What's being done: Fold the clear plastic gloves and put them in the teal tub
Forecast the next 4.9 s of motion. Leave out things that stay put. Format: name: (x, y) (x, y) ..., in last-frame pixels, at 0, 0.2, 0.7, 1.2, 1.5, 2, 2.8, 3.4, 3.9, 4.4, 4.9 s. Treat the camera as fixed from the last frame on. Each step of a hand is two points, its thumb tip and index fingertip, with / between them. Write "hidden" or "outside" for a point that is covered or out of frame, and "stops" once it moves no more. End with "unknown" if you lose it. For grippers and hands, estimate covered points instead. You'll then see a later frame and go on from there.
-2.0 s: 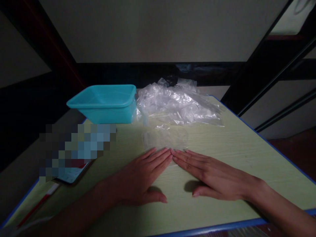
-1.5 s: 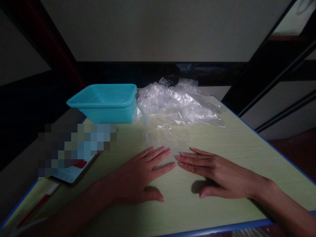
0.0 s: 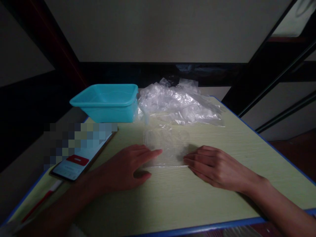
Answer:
clear plastic glove: (168, 144) (168, 144) (168, 141) (169, 140) (179, 157) (180, 188) (171, 171) (168, 170) (154, 177) (156, 154) (156, 154)
left hand: (146, 170)/(161, 152) (149, 169)/(163, 152) (158, 168)/(160, 162) (152, 156)/(155, 160) (148, 153)/(153, 158) (149, 150)/(146, 162) (154, 145)/(148, 149) (150, 141)/(147, 146) (155, 137)/(153, 143) (171, 136)/(172, 132) (182, 202)/(190, 171)
right hand: (191, 167)/(182, 163) (192, 166)/(182, 164) (190, 162)/(184, 161) (198, 154)/(190, 155) (208, 156)/(203, 160) (212, 150)/(217, 159) (184, 145)/(185, 143) (183, 147)/(187, 144) (184, 178)/(191, 173) (197, 181)/(204, 179) (191, 147)/(191, 151)

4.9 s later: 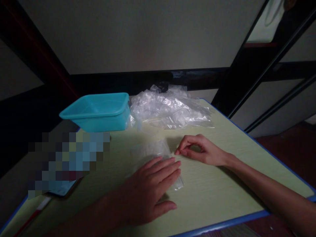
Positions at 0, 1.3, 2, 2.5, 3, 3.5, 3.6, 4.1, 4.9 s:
left hand: (175, 207)/(182, 175) (174, 228)/(183, 182) (178, 227)/(186, 189) (180, 233)/(185, 188) outside/(186, 187) outside/(187, 189) outside/(187, 188) outside/(188, 188) outside/(191, 190)
right hand: (181, 151)/(182, 154) (183, 160)/(178, 164) (187, 165)/(179, 169) (182, 167)/(176, 169) (175, 160)/(171, 156) (169, 158)/(167, 147) (168, 157)/(166, 146) (169, 154)/(165, 144) (170, 157)/(166, 142)

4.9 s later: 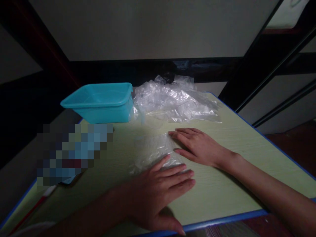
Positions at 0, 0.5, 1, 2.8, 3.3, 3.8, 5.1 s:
clear plastic glove: (155, 153) (156, 153) (157, 154) (166, 157) stops
left hand: (188, 234)/(196, 184) (187, 235)/(199, 188) (188, 235)/(198, 190) (150, 150)/(155, 150) (151, 149)/(155, 151) (151, 150)/(155, 152) (148, 149)/(156, 148)
right hand: (175, 151)/(170, 136) (179, 149)/(172, 138) (174, 156)/(166, 142) unknown

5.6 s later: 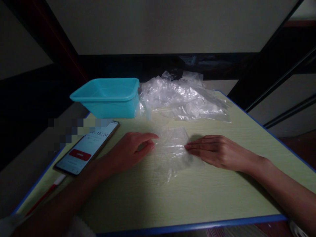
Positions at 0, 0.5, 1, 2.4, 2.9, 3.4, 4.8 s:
clear plastic glove: (172, 153) (171, 150) (171, 149) (168, 132) (168, 132) (168, 133) (165, 137)
left hand: (154, 143)/(159, 140) (152, 142)/(156, 139) (152, 143)/(156, 139) (149, 144)/(150, 128) stops
right hand: (198, 155)/(187, 154) (196, 153)/(187, 151) (196, 152)/(187, 152) (184, 132)/(185, 121) (186, 133)/(185, 120) (185, 134)/(179, 125) (171, 155)/(169, 130)

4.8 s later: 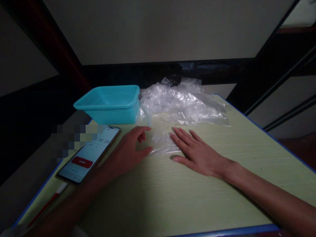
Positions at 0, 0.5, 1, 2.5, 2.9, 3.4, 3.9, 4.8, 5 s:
clear plastic glove: (166, 143) (171, 141) (171, 141) (171, 142) (171, 141) (172, 143) (171, 149) stops
left hand: (150, 147)/(151, 133) (179, 171)/(173, 142) (179, 172)/(172, 142) (166, 161)/(171, 146) (165, 162)/(176, 157) (157, 151)/(165, 144) (148, 143)/(153, 134) (169, 171)/(181, 167) (169, 170)/(181, 167)
right hand: (172, 161)/(170, 135) (168, 168)/(168, 136) (168, 168)/(168, 136) (179, 147)/(175, 131) (190, 135)/(181, 132) (195, 142)/(186, 141) (197, 158)/(190, 163) (187, 165)/(192, 172) (188, 167)/(192, 172)

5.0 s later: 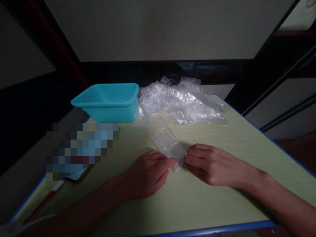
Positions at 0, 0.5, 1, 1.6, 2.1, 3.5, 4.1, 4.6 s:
clear plastic glove: (169, 147) (168, 147) (168, 147) (168, 146) (169, 146) (169, 156) stops
left hand: (166, 168)/(178, 165) (167, 168)/(177, 167) (168, 166)/(175, 168) (173, 169)/(176, 169) (173, 165)/(172, 170) (161, 162)/(165, 160) (161, 162)/(165, 161) (160, 160)/(165, 163)
right hand: (185, 165)/(190, 171) (184, 164)/(189, 169) (183, 168)/(183, 171) (180, 167)/(184, 171) (179, 169)/(182, 171) (186, 169)/(181, 168) (185, 165)/(176, 163) (185, 167)/(178, 166)

